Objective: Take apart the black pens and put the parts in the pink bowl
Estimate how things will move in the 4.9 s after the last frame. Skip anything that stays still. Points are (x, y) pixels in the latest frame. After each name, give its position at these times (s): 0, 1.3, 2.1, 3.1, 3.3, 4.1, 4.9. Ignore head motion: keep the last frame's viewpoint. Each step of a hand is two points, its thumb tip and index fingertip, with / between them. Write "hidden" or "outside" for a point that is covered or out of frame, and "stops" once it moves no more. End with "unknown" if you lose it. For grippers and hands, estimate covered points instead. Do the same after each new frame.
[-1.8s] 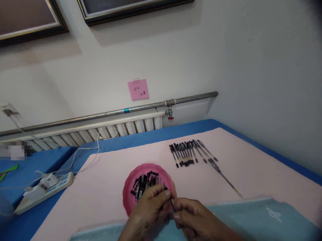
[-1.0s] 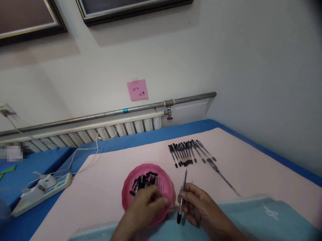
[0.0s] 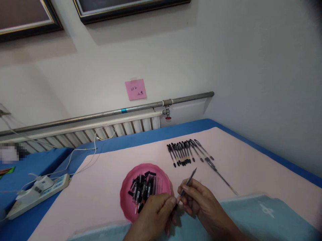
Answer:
black pen with clear barrel: (185, 191) (162, 190) (159, 190) hidden hidden hidden hidden
black pen with clear barrel: (220, 175) (220, 175) (209, 175) (174, 204) (173, 205) (177, 208) (179, 209)
left hand: (178, 197)/(176, 214) (150, 184)/(146, 192) (154, 187)/(152, 191) (167, 183)/(169, 188) (165, 181)/(166, 186) (164, 183)/(166, 185) (169, 183)/(172, 190)
right hand: (182, 183)/(181, 189) (164, 191)/(161, 186) (218, 183)/(217, 188) (180, 214)/(178, 218) (178, 217)/(183, 215) (176, 206)/(179, 218) (174, 210)/(185, 213)

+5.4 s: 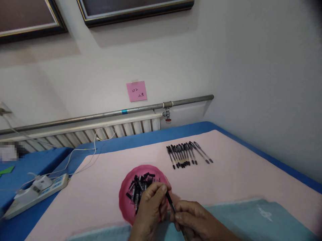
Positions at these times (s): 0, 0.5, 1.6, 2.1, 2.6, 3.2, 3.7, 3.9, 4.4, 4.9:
black pen with clear barrel: (175, 212) (174, 209) (173, 209) (175, 206) (173, 211) (172, 215) (167, 197) (158, 196) hidden hidden
thin black ink refill: hidden hidden hidden hidden hidden hidden hidden hidden (166, 198) (164, 189)
left hand: (165, 182)/(168, 189) (164, 183)/(165, 191) (160, 181)/(158, 189) (141, 174)/(136, 173) (164, 183)/(159, 194) (135, 171)/(128, 183) (137, 172)/(133, 185) (142, 173)/(137, 188) (132, 172)/(130, 184) (139, 187)/(142, 181)
right hand: (174, 212)/(177, 224) (175, 221)/(176, 229) (177, 220)/(179, 216) (176, 217)/(182, 214) (173, 219)/(177, 217) (182, 226)/(180, 224) (170, 203)/(165, 198) (170, 203)/(165, 199) (171, 217)/(172, 217) (166, 201)/(165, 196)

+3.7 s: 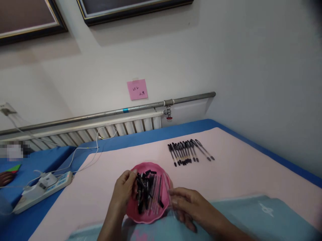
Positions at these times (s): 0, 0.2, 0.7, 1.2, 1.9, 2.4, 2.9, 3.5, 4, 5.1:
black pen with clear barrel: (169, 193) (160, 192) hidden hidden hidden hidden hidden hidden hidden hidden
black pen with clear barrel: (205, 149) (205, 149) (205, 149) (205, 149) (205, 149) (204, 148) (156, 181) (159, 193) (160, 185) (157, 188)
thin black ink refill: hidden hidden (168, 195) (166, 186) (162, 191) hidden hidden hidden hidden hidden
left hand: (138, 169)/(135, 182) (144, 170)/(140, 184) (134, 169)/(132, 181) (141, 184)/(144, 178) (155, 197)/(157, 200) (157, 188)/(156, 196) (150, 170)/(154, 172) (134, 165)/(131, 176) (148, 171)/(153, 174) (147, 169)/(152, 173)
right hand: (172, 199)/(167, 195) (171, 198)/(166, 195) (172, 212)/(174, 212) (168, 197)/(167, 192) (206, 160)/(202, 157) (205, 150)/(206, 151) (172, 197)/(166, 195) (175, 210)/(171, 208) (174, 203)/(169, 204) unknown

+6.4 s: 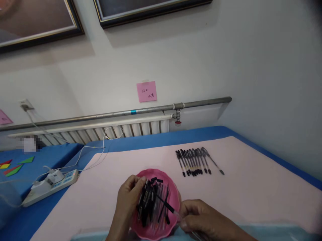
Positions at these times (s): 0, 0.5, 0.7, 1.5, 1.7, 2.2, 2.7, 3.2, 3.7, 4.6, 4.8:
black pen with clear barrel: (184, 220) (201, 201) (199, 210) (196, 213) (192, 199) (186, 196) (187, 196) (187, 197) (179, 214) (165, 204) hidden
left hand: (146, 176)/(141, 188) (141, 174)/(135, 188) (141, 177)/(141, 178) (151, 192)/(145, 202) (154, 190)/(150, 202) (182, 208)/(180, 218) (187, 211)/(179, 220) (188, 208)/(183, 232) (178, 199)/(173, 206) (145, 190)/(149, 195) (140, 189)/(144, 188)
right hand: (184, 223)/(184, 223) (193, 195)/(197, 201) (192, 204)/(195, 209) (188, 204)/(192, 210) (187, 187)/(191, 196) (186, 185)/(189, 194) (186, 186)/(189, 195) (188, 186)/(188, 193) (181, 221)/(185, 229) (192, 185)/(186, 178) (215, 169)/(209, 163)

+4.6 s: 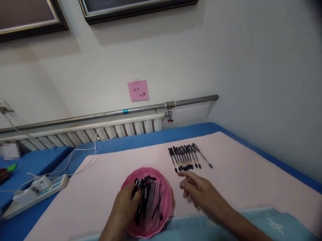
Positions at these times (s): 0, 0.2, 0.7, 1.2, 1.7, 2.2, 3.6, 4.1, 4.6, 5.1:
black pen with clear barrel: (203, 155) (203, 155) (198, 154) (159, 212) (159, 209) (159, 212) (163, 213) (168, 213) (169, 223) (184, 219)
left hand: (138, 190)/(141, 194) (132, 189)/(137, 187) (141, 182)/(143, 181) (135, 174)/(131, 187) (150, 183)/(155, 184) (150, 181)/(154, 184) (153, 184)/(156, 185) (144, 184)/(139, 180) (139, 178)/(136, 188) (131, 176)/(127, 187)
right hand: (182, 181)/(177, 174) (203, 163)/(198, 158) (205, 161)/(201, 158) (181, 233)/(177, 229) (178, 224)/(174, 229) (168, 210)/(169, 226) (169, 208)/(167, 224) (171, 215)/(172, 215) (171, 226)/(172, 225) (178, 207)/(177, 216)

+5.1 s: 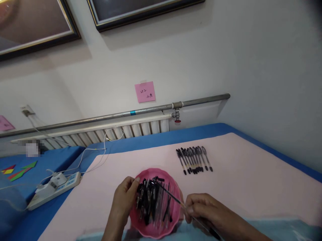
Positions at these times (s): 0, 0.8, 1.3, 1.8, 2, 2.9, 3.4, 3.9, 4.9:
black pen with clear barrel: (199, 221) (191, 211) (186, 197) (186, 198) (186, 197) (174, 196) hidden hidden hidden
black pen with clear barrel: (207, 159) (207, 159) (207, 159) (207, 159) (207, 159) (207, 159) (207, 159) (199, 161) (174, 213)
left hand: (141, 176)/(136, 186) (151, 185)/(149, 193) (183, 210)/(184, 216) (189, 209)/(184, 220) (188, 207)/(185, 219) (156, 188)/(151, 202) (139, 184)/(137, 186) (154, 181)/(155, 181) (161, 184)/(165, 187)
right hand: (189, 209)/(189, 219) (184, 200)/(187, 207) (184, 189)/(189, 197) (184, 191)/(188, 200) (184, 191)/(187, 199) (172, 200)/(173, 205) (211, 165)/(212, 166) (203, 182)/(196, 177) (190, 239)/outside

